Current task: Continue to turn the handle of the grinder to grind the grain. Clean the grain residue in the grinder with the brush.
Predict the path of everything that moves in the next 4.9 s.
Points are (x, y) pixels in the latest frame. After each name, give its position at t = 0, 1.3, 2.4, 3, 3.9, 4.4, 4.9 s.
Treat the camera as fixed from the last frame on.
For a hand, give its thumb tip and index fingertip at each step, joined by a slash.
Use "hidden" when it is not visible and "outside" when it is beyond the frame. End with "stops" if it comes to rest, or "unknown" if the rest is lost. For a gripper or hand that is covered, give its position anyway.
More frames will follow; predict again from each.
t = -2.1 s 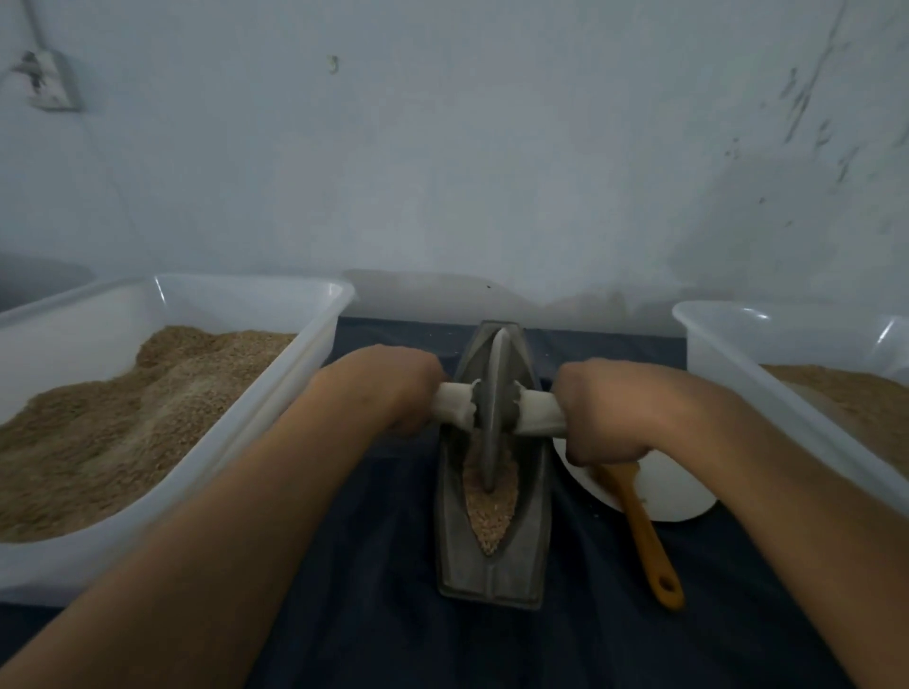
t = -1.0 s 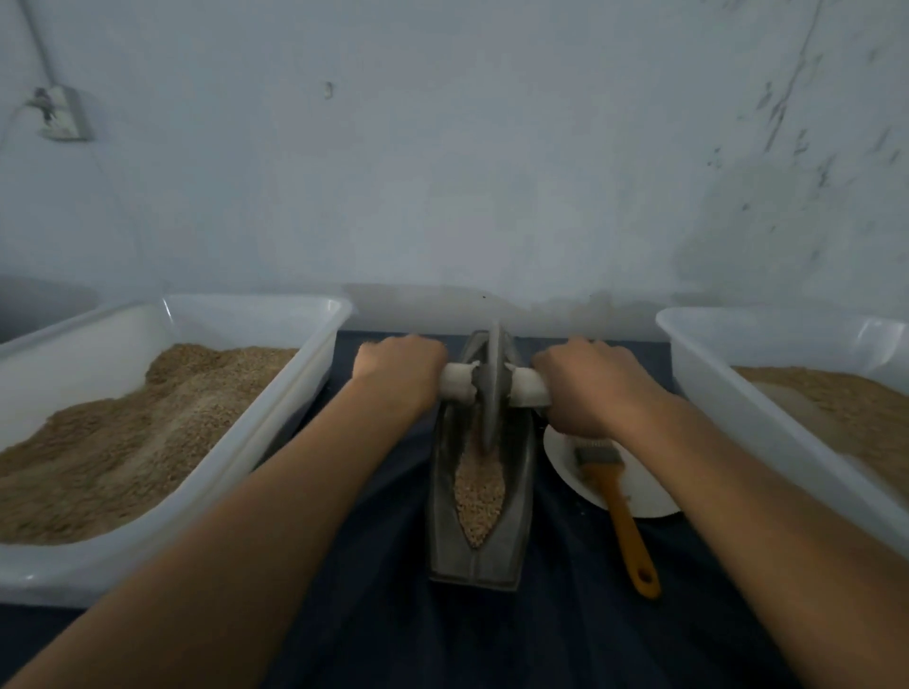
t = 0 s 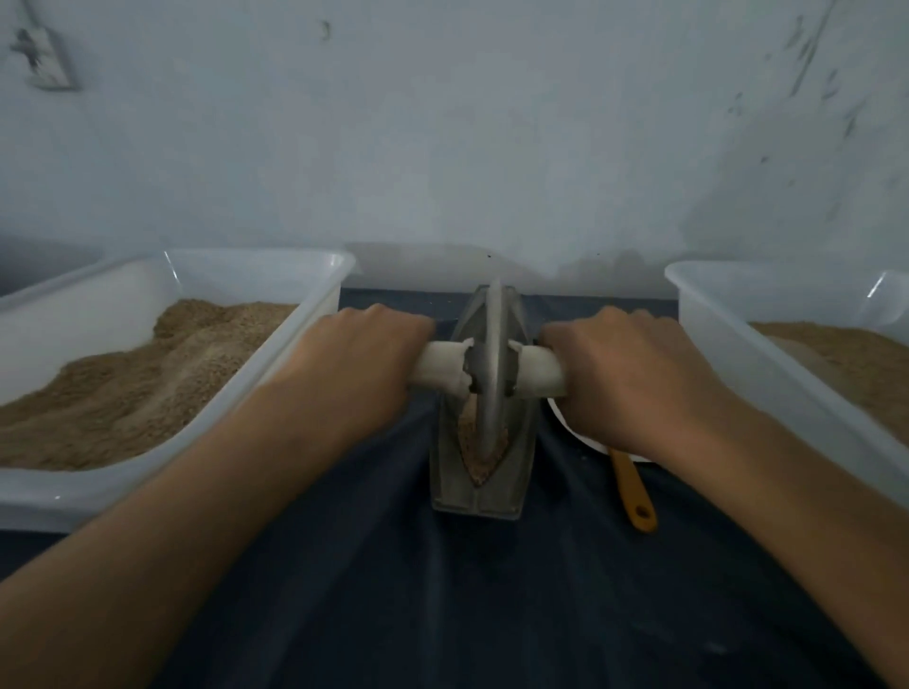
metal grinding wheel with white-wrapped handle: (493, 368) (499, 308) (483, 365) (486, 335) (439, 288) stops
orange-handled brush: (625, 470) (625, 470) (625, 470) (625, 470) (602, 361) (514, 282) (529, 296)
left hand: (395, 367)/(417, 358) (431, 310)/(439, 300) (408, 383)/(424, 364) (420, 348)/(434, 335) (421, 361)/(422, 349) stops
right hand: (566, 380)/(567, 372) (544, 330)/(541, 307) (558, 391)/(555, 365) (579, 351)/(535, 288) (608, 370)/(590, 366) (515, 270)/(514, 284) (546, 271)/(544, 305)

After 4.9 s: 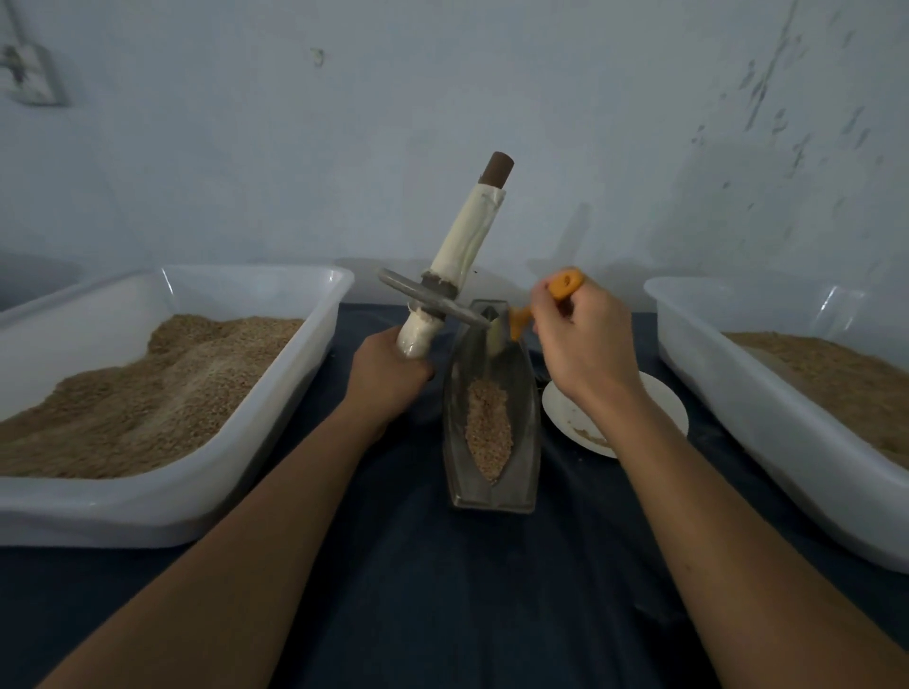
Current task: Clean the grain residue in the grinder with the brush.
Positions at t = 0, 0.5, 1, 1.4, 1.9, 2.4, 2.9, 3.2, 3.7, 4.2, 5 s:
metal grinding wheel with white-wrapped handle: (435, 298) (440, 302) (432, 298) (445, 302) (451, 305) (446, 301) (449, 303) (449, 305) (459, 309) (443, 300) (436, 297)
orange-handled brush: (527, 310) (535, 319) (543, 320) (520, 355) (529, 347) (518, 375) (515, 389) (522, 367) (523, 365) (519, 359) (544, 330)
left hand: (425, 370)/(421, 361) (427, 370)/(425, 361) (425, 368)/(419, 360) (430, 370)/(428, 360) (436, 363)/(434, 360) (430, 371)/(430, 361) (432, 371)/(430, 361) (431, 370)/(430, 362) (442, 359)/(436, 350) (429, 370)/(427, 359) (431, 369)/(422, 360)
right hand: (543, 287)/(541, 318) (547, 286)/(555, 322) (570, 256)/(563, 308) (530, 247)/(537, 314) (544, 240)/(561, 310) (530, 273)/(547, 333) (526, 278)/(536, 336) (539, 264)/(548, 325) (543, 261)/(551, 322) (537, 258)/(548, 322) (579, 244)/(580, 315)

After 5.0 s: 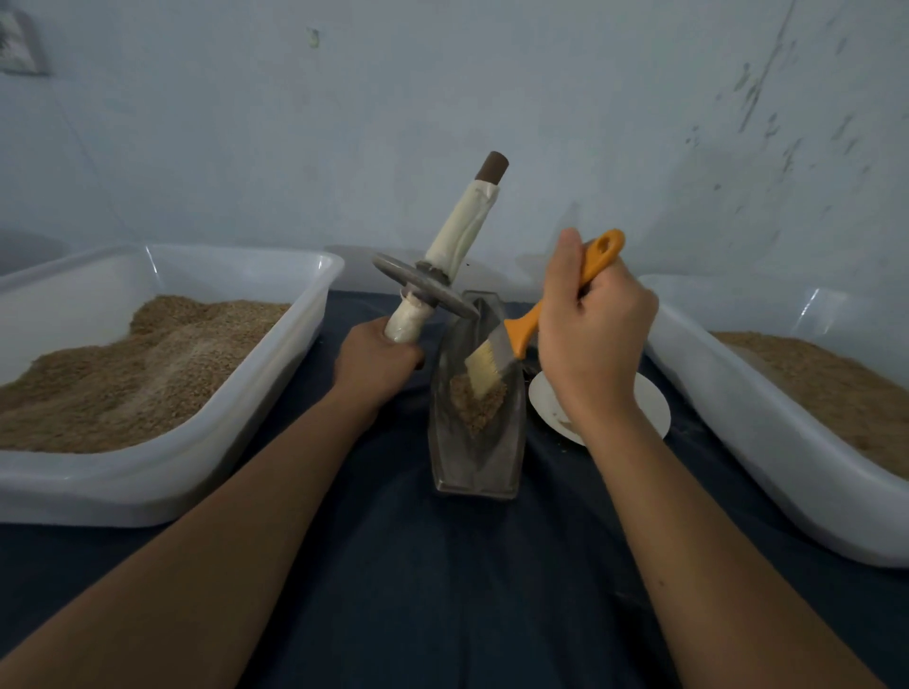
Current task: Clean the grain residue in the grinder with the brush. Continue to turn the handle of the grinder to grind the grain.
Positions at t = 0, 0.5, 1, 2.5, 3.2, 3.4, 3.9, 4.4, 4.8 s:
metal grinding wheel with white-wrapped handle: (426, 286) (420, 283) (434, 295) (477, 333) (469, 357) (476, 322) (470, 371) (486, 321) (474, 364)
orange-handled brush: (533, 320) (541, 326) (599, 287) (568, 441) stops
left hand: (419, 357)/(410, 348) (416, 357)/(409, 345) (418, 366)/(418, 350) (413, 342)/(420, 329) (411, 365)/(415, 347) (421, 321)/(422, 318) (390, 370)/(402, 358) (432, 324)/(432, 311) (385, 359)/(404, 351)
right hand: (570, 234)/(568, 306) (585, 242)/(566, 311) (629, 219)/(624, 277) (533, 353)/(535, 340) (547, 375)/(554, 358) (530, 345)/(539, 332) (561, 390)/(569, 379) (530, 345)/(544, 338) (562, 388)/(570, 377)

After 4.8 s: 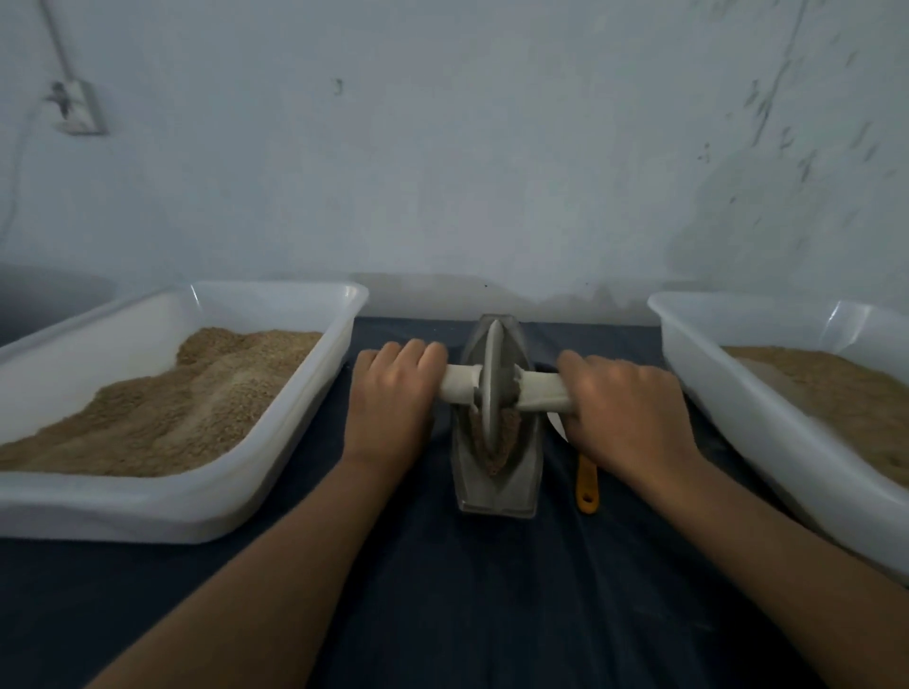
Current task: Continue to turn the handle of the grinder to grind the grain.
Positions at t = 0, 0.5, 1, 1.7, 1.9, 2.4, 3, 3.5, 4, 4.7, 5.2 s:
metal grinding wheel with white-wrapped handle: (493, 386) (511, 336) (496, 378) (495, 349) (498, 379) (504, 330) (500, 383) (505, 333) (486, 390) (490, 354) (495, 373)
left hand: (409, 384)/(427, 375) (450, 346)/(454, 334) (411, 373)/(423, 370) (438, 352)/(438, 347) (414, 368)/(427, 377) (455, 343)/(452, 330) (414, 369)/(427, 375) (455, 342)/(456, 332) (406, 385)/(418, 388) (436, 358)/(438, 349) (422, 371)/(428, 371)
right hand: (579, 408)/(586, 397) (556, 377)/(568, 367) (575, 388)/(582, 385) (553, 371)/(571, 360) (581, 389)/(585, 389) (553, 365)/(566, 351) (576, 398)/(585, 393) (556, 369)/(567, 357) (575, 400)/(576, 384) (549, 369)/(556, 353) (560, 388)/(567, 372)

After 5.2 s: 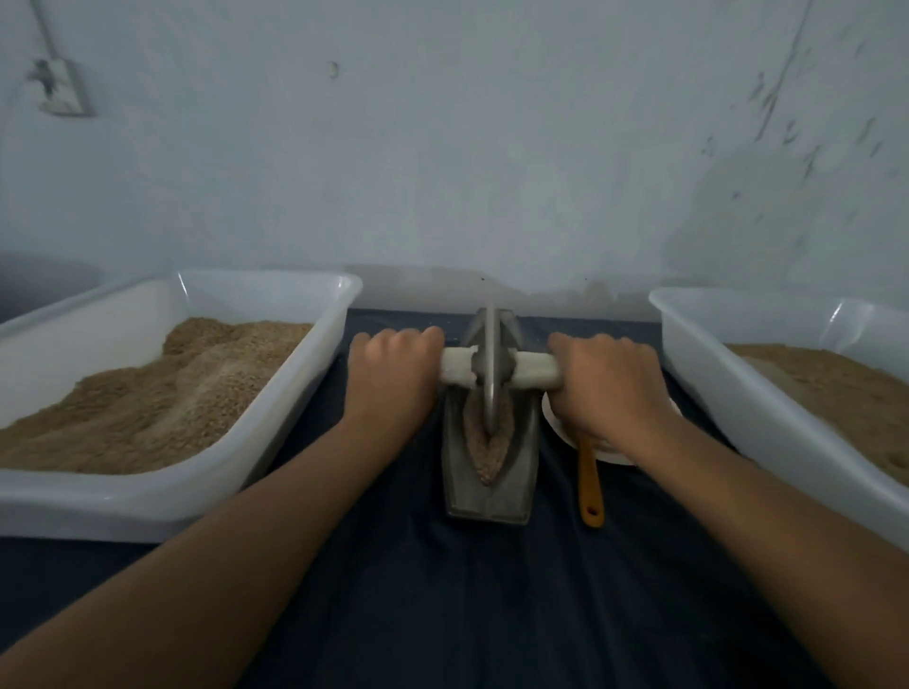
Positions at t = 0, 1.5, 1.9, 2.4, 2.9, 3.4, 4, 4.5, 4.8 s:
metal grinding wheel with white-wrapped handle: (491, 368) (492, 386) (491, 338) (480, 387) (491, 372) (502, 338) (488, 362) (499, 377) (490, 359)
left hand: (415, 365)/(422, 365) (413, 400)/(432, 385) (431, 347)/(445, 335) (407, 391)/(431, 381) (418, 375)/(434, 355) (433, 329)/(443, 323) (419, 371)/(432, 358) (419, 391)/(436, 356) (420, 364)/(434, 344)
right hand: (558, 384)/(565, 368) (568, 403)/(582, 399) (545, 354)/(548, 340) (579, 411)/(567, 391) (563, 379)/(557, 366) (539, 361)/(541, 339) (552, 365)/(550, 349) (572, 396)/(558, 371) (564, 374)/(559, 355)

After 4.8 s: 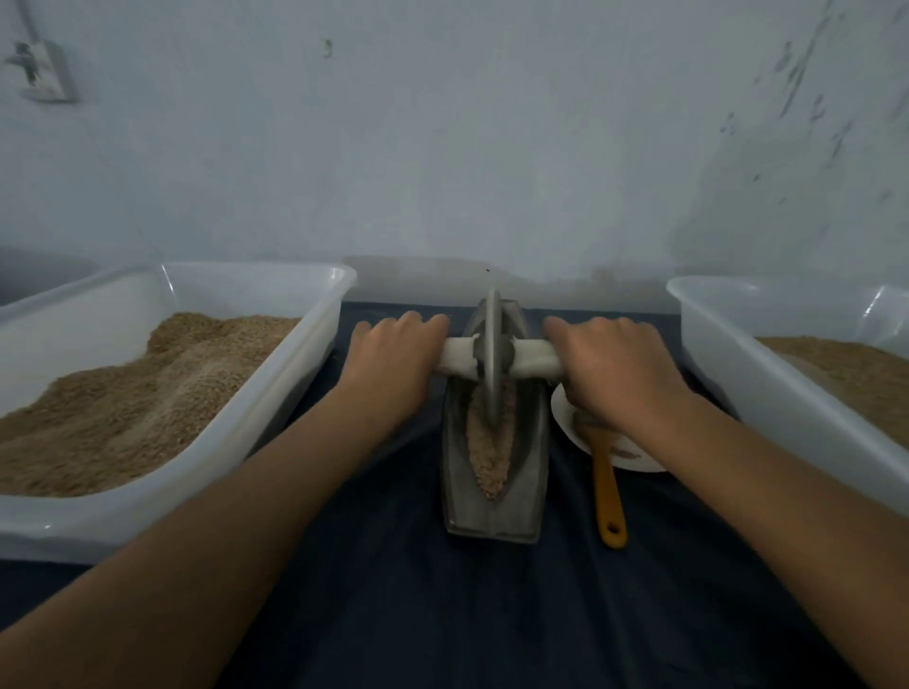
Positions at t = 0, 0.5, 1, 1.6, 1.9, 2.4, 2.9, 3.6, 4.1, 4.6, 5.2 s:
metal grinding wheel with white-wrapped handle: (493, 357) (489, 385) (488, 353) (489, 336) (483, 389) (501, 342) (495, 355) (489, 365) (498, 395) (506, 334) (498, 331)
left hand: (418, 362)/(432, 340) (398, 411)/(426, 358) (418, 362)/(430, 332) (419, 342)/(432, 324) (402, 399)/(423, 365) (431, 337)/(440, 324) (424, 355)/(439, 334) (423, 368)/(438, 344) (408, 400)/(433, 371) (441, 323)/(452, 315) (430, 332)/(439, 324)
right hand: (574, 373)/(569, 352) (615, 411)/(588, 385) (570, 365)/(567, 342) (556, 345)/(550, 322) (595, 416)/(583, 389) (556, 360)/(559, 339) (568, 370)/(563, 352) (573, 372)/(568, 360) (579, 412)/(580, 395) (555, 359)/(559, 337) (555, 350)/(557, 327)

